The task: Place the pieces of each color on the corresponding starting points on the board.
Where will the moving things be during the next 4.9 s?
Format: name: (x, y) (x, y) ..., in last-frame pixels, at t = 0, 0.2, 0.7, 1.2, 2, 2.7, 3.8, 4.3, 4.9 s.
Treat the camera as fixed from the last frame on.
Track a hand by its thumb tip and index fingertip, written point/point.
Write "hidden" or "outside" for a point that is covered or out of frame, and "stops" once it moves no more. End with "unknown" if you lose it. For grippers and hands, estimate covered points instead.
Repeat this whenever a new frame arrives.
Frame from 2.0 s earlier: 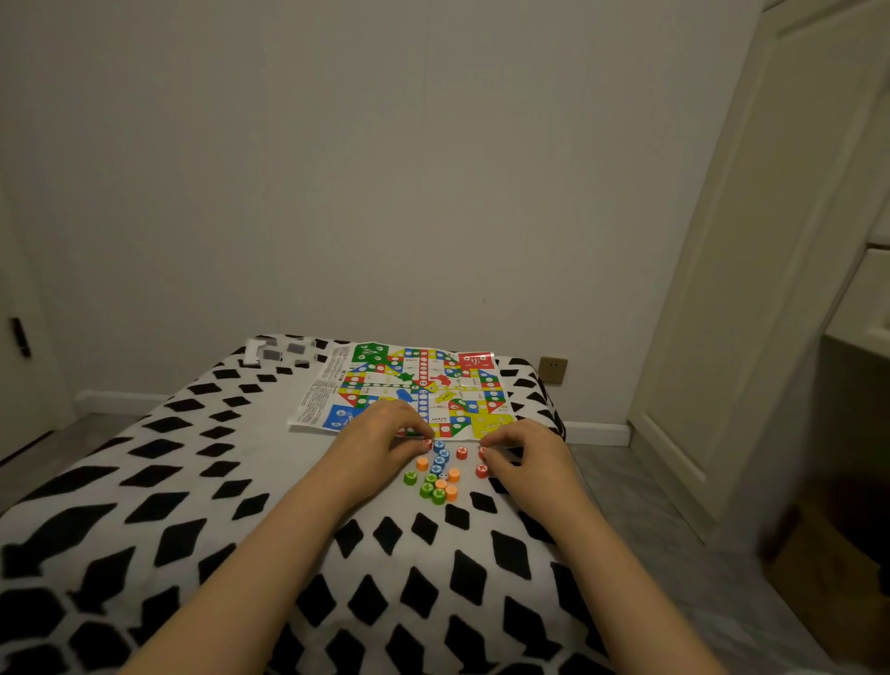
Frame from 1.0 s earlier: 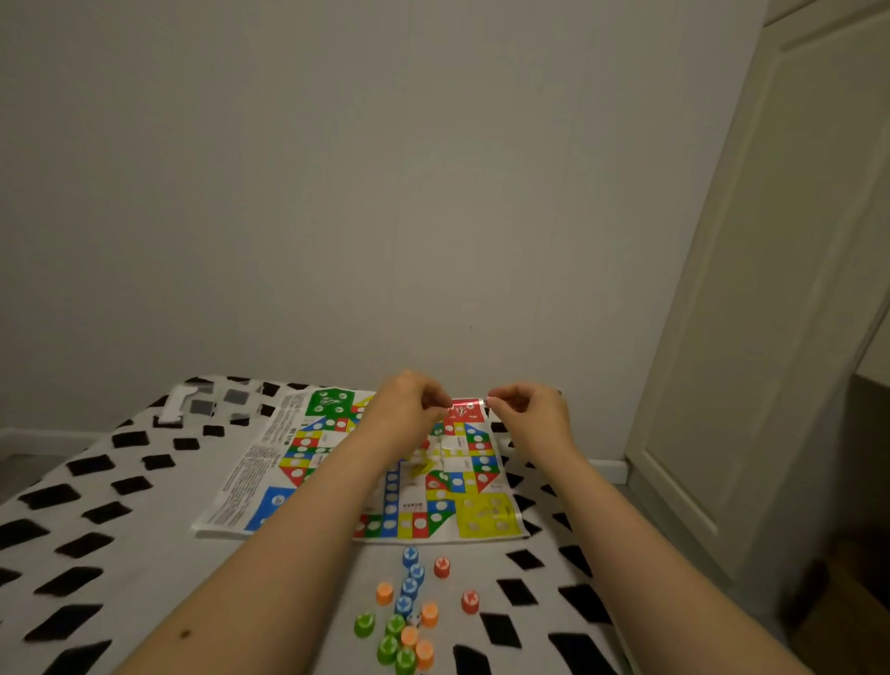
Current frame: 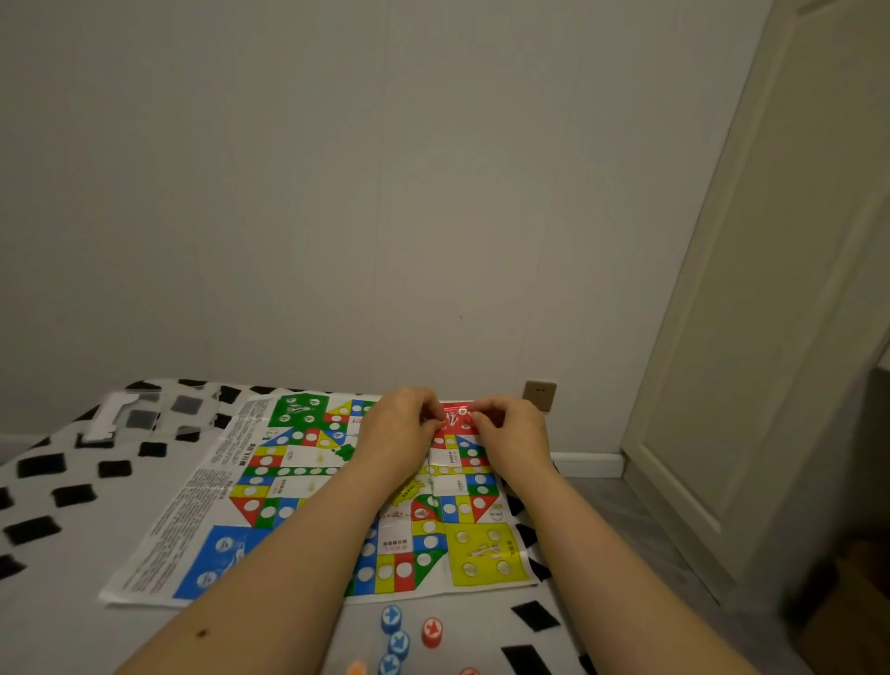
red game piece: (431, 632) (431, 632) (431, 632) (431, 632) (431, 632) (433, 632) (452, 523) (427, 398) (438, 406)
red game piece: (469, 672) (469, 672) (469, 672) (469, 672) (469, 672) (469, 672) (486, 533) (478, 397) (467, 399)
left hand: (441, 410)/(443, 410) (442, 411)/(443, 410) (440, 410)/(444, 410) (441, 412)/(443, 413) (431, 430)/(435, 426) (451, 624)/(456, 594) (453, 512)/(456, 508) (430, 393)/(425, 393) (441, 399)/(440, 400)
right hand: (474, 406)/(471, 400) (475, 408)/(471, 403) (470, 415)/(465, 409) (468, 416)/(464, 410) (484, 427)/(485, 409) (464, 641)/(456, 607) (487, 539)/(483, 523) (480, 389)/(482, 386) (470, 393)/(471, 389)

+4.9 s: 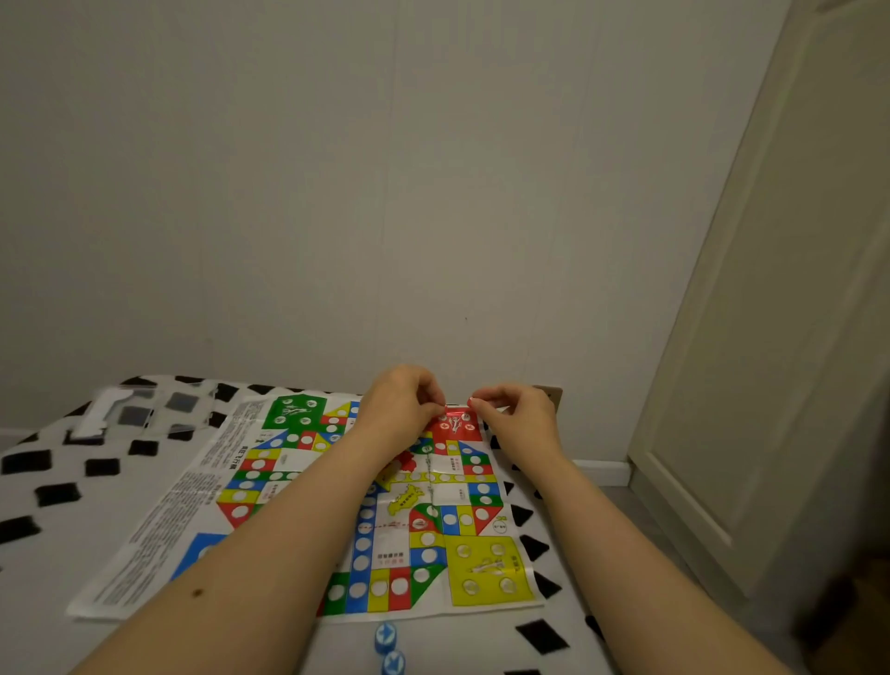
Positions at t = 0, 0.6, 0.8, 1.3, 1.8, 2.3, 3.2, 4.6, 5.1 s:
blue game piece: (385, 636) (385, 636) (385, 636) (385, 636) (385, 636) (385, 636) (389, 636) (182, 564) (182, 589)
blue game piece: (394, 662) (394, 662) (394, 662) (394, 662) (394, 662) (394, 662) (396, 657) (234, 565) (241, 578)
left hand: (444, 402)/(443, 403) (446, 407)/(442, 406) (446, 407)/(442, 406) (444, 407)/(442, 405) (437, 402)/(441, 392) (419, 465)/(429, 462) (391, 634)/(405, 623) (173, 564)/(185, 536) (184, 576)/(190, 570)
right hand: (474, 396)/(475, 393) (470, 405)/(468, 401) (467, 408)/(465, 403) (466, 408)/(464, 403) (476, 403)/(475, 396) (480, 459)/(473, 447) (402, 674)/(400, 639) (222, 557)/(228, 549) (237, 567)/(238, 560)

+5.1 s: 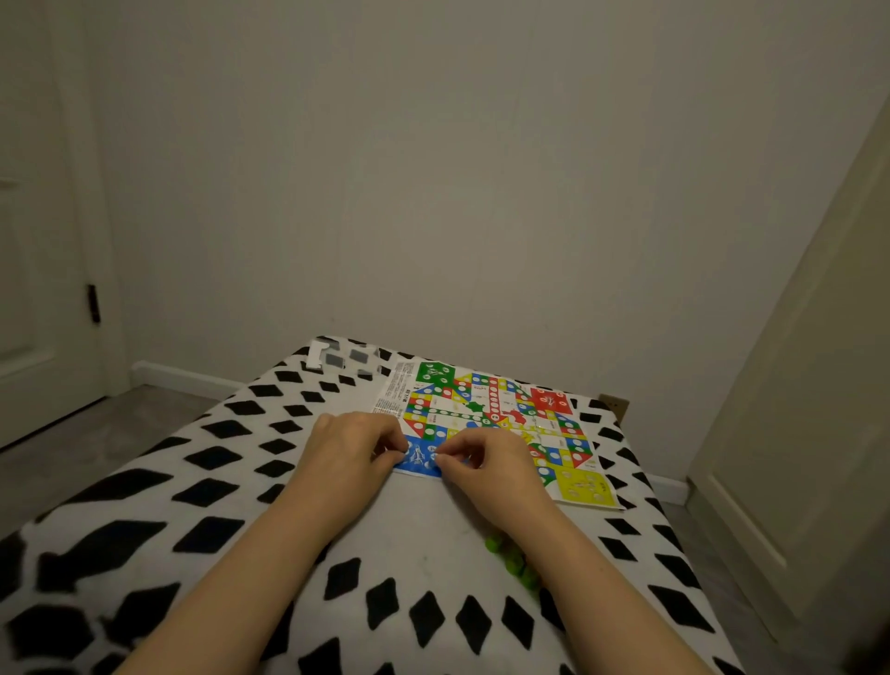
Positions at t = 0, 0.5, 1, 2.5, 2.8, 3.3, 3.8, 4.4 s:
blue game piece: (525, 525) (525, 525) (525, 525) (525, 525) (526, 511) (538, 486) (551, 474) (545, 474)
orange game piece: hidden hidden hidden (547, 549) (552, 552) (574, 506) (599, 493) (598, 497)
left hand: (409, 445)/(409, 445) (410, 447)/(410, 446) (413, 448)/(411, 442) (546, 523)/(545, 515) (536, 514)/(539, 506) (541, 477)/(551, 476) (551, 473)/(561, 466) (546, 474)/(560, 457)
right hand: (435, 448)/(431, 446) (432, 450)/(428, 447) (440, 448)/(433, 443) (549, 540)/(544, 531) (549, 547)/(546, 540) (572, 505)/(571, 498) (601, 483)/(600, 478) (601, 487)/(597, 477)

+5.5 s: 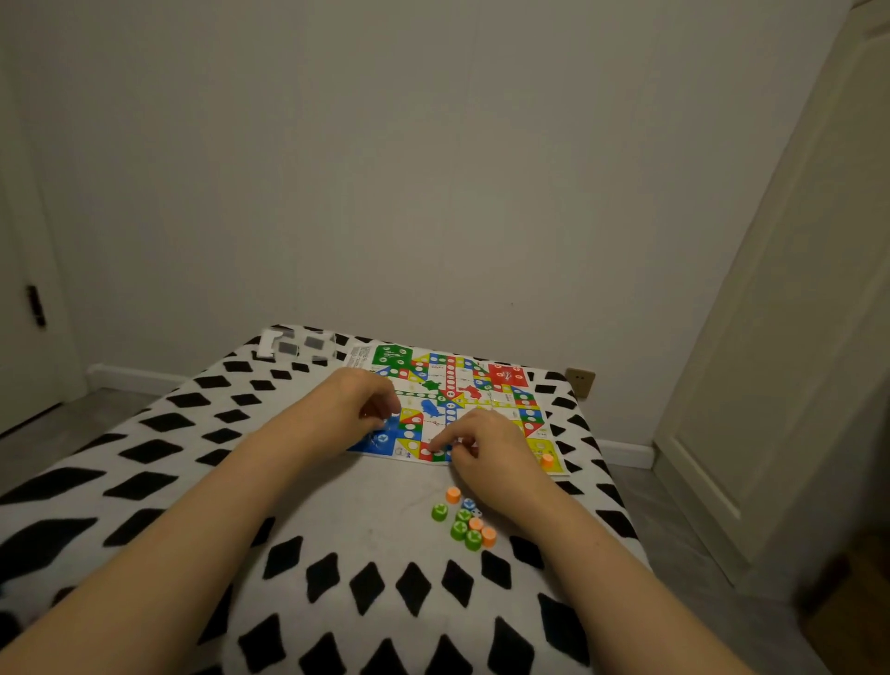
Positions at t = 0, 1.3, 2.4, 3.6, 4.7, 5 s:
orange game piece: (488, 536) (490, 537) (492, 466) (426, 360) (535, 420) (523, 437)
green game piece: (439, 512) (440, 512) (438, 454) (386, 358) stops
left hand: (383, 418)/(399, 408) (446, 515)/(454, 496) (442, 455)/(442, 448) (385, 357)/(386, 352) (519, 446)/(516, 419) (517, 450)/(514, 422)
right hand: (453, 441)/(423, 443) (486, 535)/(492, 527) (489, 467)/(489, 458) (425, 356)/(425, 356) (534, 420)/(532, 417) (522, 432)/(520, 425)

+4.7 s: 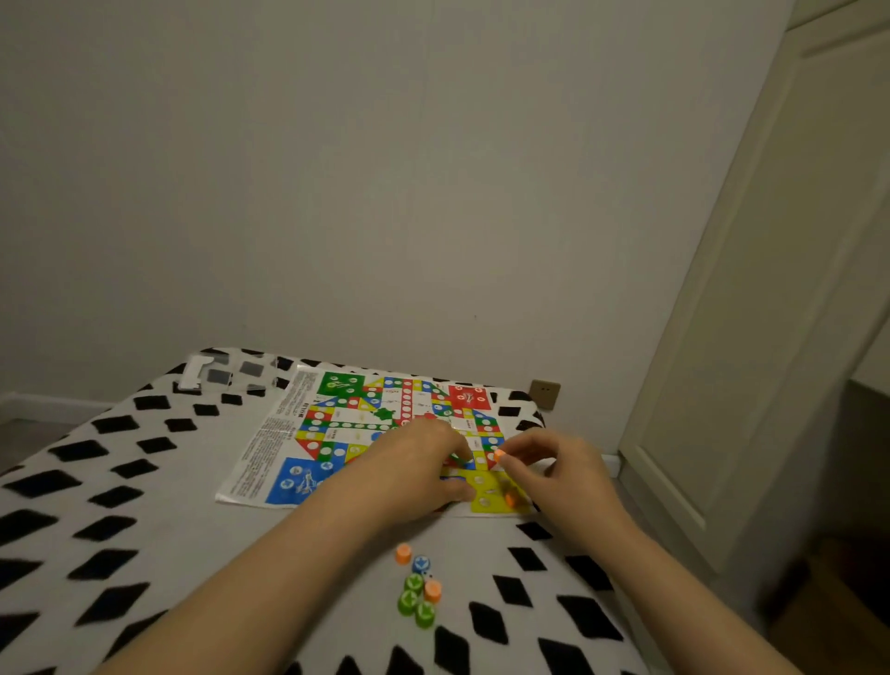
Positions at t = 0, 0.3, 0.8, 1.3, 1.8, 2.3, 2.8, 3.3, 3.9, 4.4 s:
orange game piece: (498, 455) (484, 475) stops
orange game piece: (403, 553) (403, 553) (403, 553) (403, 553) (403, 553) (403, 549) (460, 493) (486, 492) (488, 496) (487, 500)
orange game piece: (432, 590) (432, 590) (432, 590) (432, 590) (432, 590) (437, 584) (512, 478) (512, 471) (506, 479) (506, 480)
left hand: (481, 485)/(477, 452) (479, 489)/(476, 454) (479, 489)/(476, 454) (450, 469)/(462, 451) (404, 550)/(438, 527) (415, 547)/(436, 519) (462, 492)/(468, 498) (496, 489)/(502, 495) (502, 492)/(504, 494) (487, 483)/(494, 483)
right hand: (497, 453)/(495, 449) (484, 468)/(482, 459) (472, 472)/(474, 463) (473, 496)/(470, 483) (430, 599)/(426, 569) (428, 591)/(428, 579) (508, 479)/(508, 473) (510, 471)/(507, 465) (503, 477)/(499, 470) (513, 472)/(505, 461)

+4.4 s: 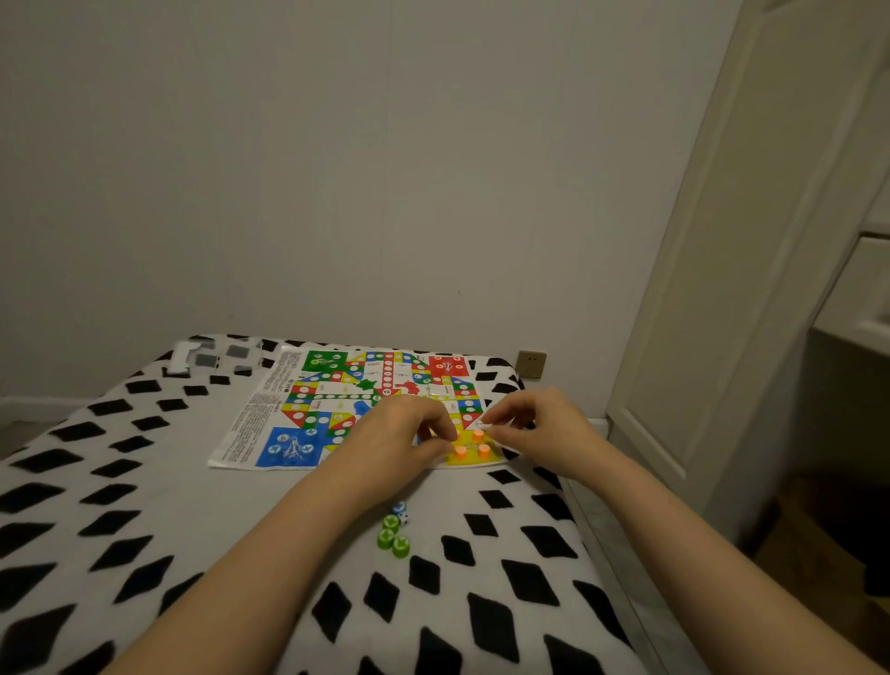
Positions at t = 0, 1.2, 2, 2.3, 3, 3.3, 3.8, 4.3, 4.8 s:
green game piece: (385, 537) (386, 541) (353, 438) (326, 334) (316, 345) (315, 350) stops
green game piece: (400, 547) (399, 546) (391, 436) (360, 360) (337, 349) (336, 352) stops
left hand: (458, 436)/(464, 436) (397, 542)/(385, 526) (356, 439)/(357, 432) (331, 335)/(328, 333) (324, 345)/(322, 345) (321, 350)/(321, 350) (319, 352)/(322, 352) (314, 353)/(322, 346) (352, 439)/(364, 420)
right hand: (484, 427)/(477, 417) (394, 552)/(397, 540) (391, 440)/(394, 437) (362, 360)/(365, 361) (340, 348)/(341, 350) (338, 348)/(339, 350) (337, 350)/(338, 351) (345, 356)/(343, 351) (398, 449)/(390, 443)

